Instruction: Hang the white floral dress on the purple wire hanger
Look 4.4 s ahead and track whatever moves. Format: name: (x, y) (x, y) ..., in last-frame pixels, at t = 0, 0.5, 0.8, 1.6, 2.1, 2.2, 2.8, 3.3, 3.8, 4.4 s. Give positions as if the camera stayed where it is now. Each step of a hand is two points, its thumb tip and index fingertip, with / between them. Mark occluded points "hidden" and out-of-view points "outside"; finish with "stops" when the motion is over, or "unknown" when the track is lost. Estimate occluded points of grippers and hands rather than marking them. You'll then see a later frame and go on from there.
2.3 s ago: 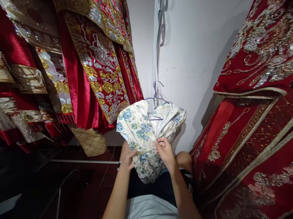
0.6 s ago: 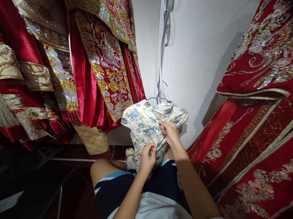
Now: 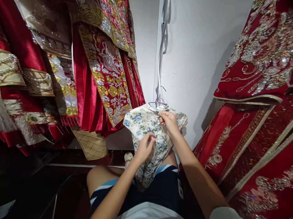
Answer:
white floral dress: (152, 135) (150, 137) (145, 139) (158, 145) (154, 165) (153, 167) (165, 155) (153, 148) (154, 144) (152, 145)
purple wire hanger: (157, 103) (157, 103) (157, 103) (157, 103) (157, 103) (157, 103) (157, 103) (157, 103) (157, 103) (169, 112)
left hand: (154, 138)/(156, 137) (149, 103)/(151, 105) (118, 113)/(118, 113) (145, 135)/(147, 137) (154, 139)/(156, 138) (155, 143)/(156, 139) (154, 172)/(152, 161) (135, 142)/(127, 145) (135, 129)/(131, 133) (141, 117)/(139, 117)
right hand: (158, 112)/(158, 116) (154, 119)/(158, 123) (151, 130)/(152, 134) (172, 133)/(173, 141) (155, 137)/(145, 141) (153, 146)/(145, 146) (170, 141)/(171, 137) (164, 121)/(161, 116) (168, 120)/(169, 122) (169, 123)/(168, 119)

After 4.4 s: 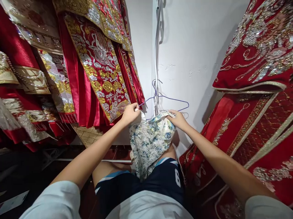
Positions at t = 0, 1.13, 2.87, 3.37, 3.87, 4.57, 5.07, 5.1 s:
white floral dress: (150, 139) (153, 130) hidden (120, 156) (157, 125) (151, 131) (147, 131) (147, 131)
purple wire hanger: (160, 105) (152, 98) hidden (123, 126) (164, 94) (153, 101) stops
left hand: (138, 111)/(136, 112) (135, 101)/(132, 104) unknown
right hand: (167, 117)/(166, 113) (176, 108)/(173, 111) (156, 140)/(144, 132) (162, 122)/(162, 124) (199, 105)/(199, 112) (166, 131)/(165, 133) (156, 134)/(156, 140) (156, 134)/(156, 140)

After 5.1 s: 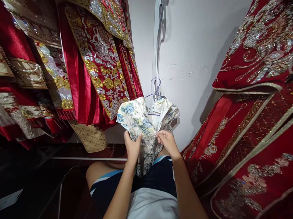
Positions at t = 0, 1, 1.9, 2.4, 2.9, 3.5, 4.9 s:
white floral dress: (146, 129) (146, 126) (150, 131) (149, 130) (150, 127) (156, 155) (145, 140)
left hand: (142, 134)/(133, 129) (156, 140)/(157, 141) (159, 97)/(157, 103) (152, 88)/(149, 98) unknown
right hand: (156, 132)/(156, 137) (160, 129)/(160, 131) (163, 104)/(160, 105) (154, 125)/(155, 129) (150, 132)/(151, 135) (157, 130)/(157, 138) (161, 117)/(157, 115)

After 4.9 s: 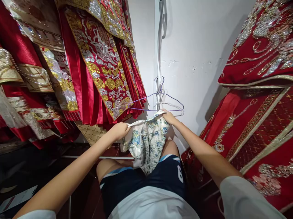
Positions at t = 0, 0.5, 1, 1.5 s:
white floral dress: (149, 140) (160, 139) (169, 136) (161, 137)
purple wire hanger: (158, 102) (167, 104) stops
left hand: (131, 127)/(127, 132) (138, 102)/(136, 108) (167, 155)/(166, 144) unknown
right hand: (164, 116)/(160, 114) (180, 118)/(179, 120) (176, 117)/(177, 120) (181, 115)/(182, 118)

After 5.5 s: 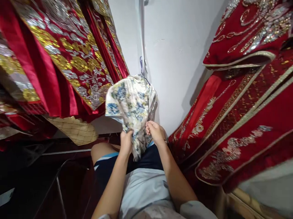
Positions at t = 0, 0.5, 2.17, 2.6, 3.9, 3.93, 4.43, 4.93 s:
white floral dress: (134, 109) (139, 107) (134, 114) (140, 112) (148, 123) (148, 123) (146, 118) (145, 115)
purple wire hanger: (144, 75) (144, 75) (144, 75) (144, 75) (144, 88) (144, 88) (138, 87) (140, 85)
left hand: (133, 129)/(130, 126) (146, 132)/(146, 132) (103, 81)/(106, 83) (125, 110)/(123, 111) (132, 120)/(126, 123) (134, 120)/(128, 124) (128, 115)/(124, 119) (114, 109)/(112, 108)
right hand: (147, 121)/(148, 126) (146, 122)/(144, 126) (143, 109)/(144, 111) (144, 121)/(146, 122) (169, 96)/(170, 89) (170, 95)/(172, 86) (166, 91)/(166, 90) (161, 87)/(158, 87)

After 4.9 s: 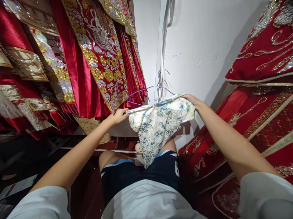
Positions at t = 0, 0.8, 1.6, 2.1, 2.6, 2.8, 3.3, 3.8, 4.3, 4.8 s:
white floral dress: (158, 123) (159, 119) (157, 116) (160, 124) (117, 154) (121, 151) (163, 118) (158, 127) (148, 127) (148, 125)
purple wire hanger: (156, 94) (156, 92) (159, 78) (149, 96) (120, 124) (119, 120) (173, 85) (161, 93) stops
left hand: (130, 114)/(128, 113) (128, 99)/(132, 98) unknown
right hand: (177, 97)/(174, 97) (179, 95)/(178, 98) (196, 76)/(188, 81) (213, 86)/(198, 88) (167, 114)/(165, 117) (176, 116)/(175, 124) (220, 99)/(220, 101) (203, 106)/(200, 107) (156, 125)/(157, 130) (157, 128)/(157, 132)

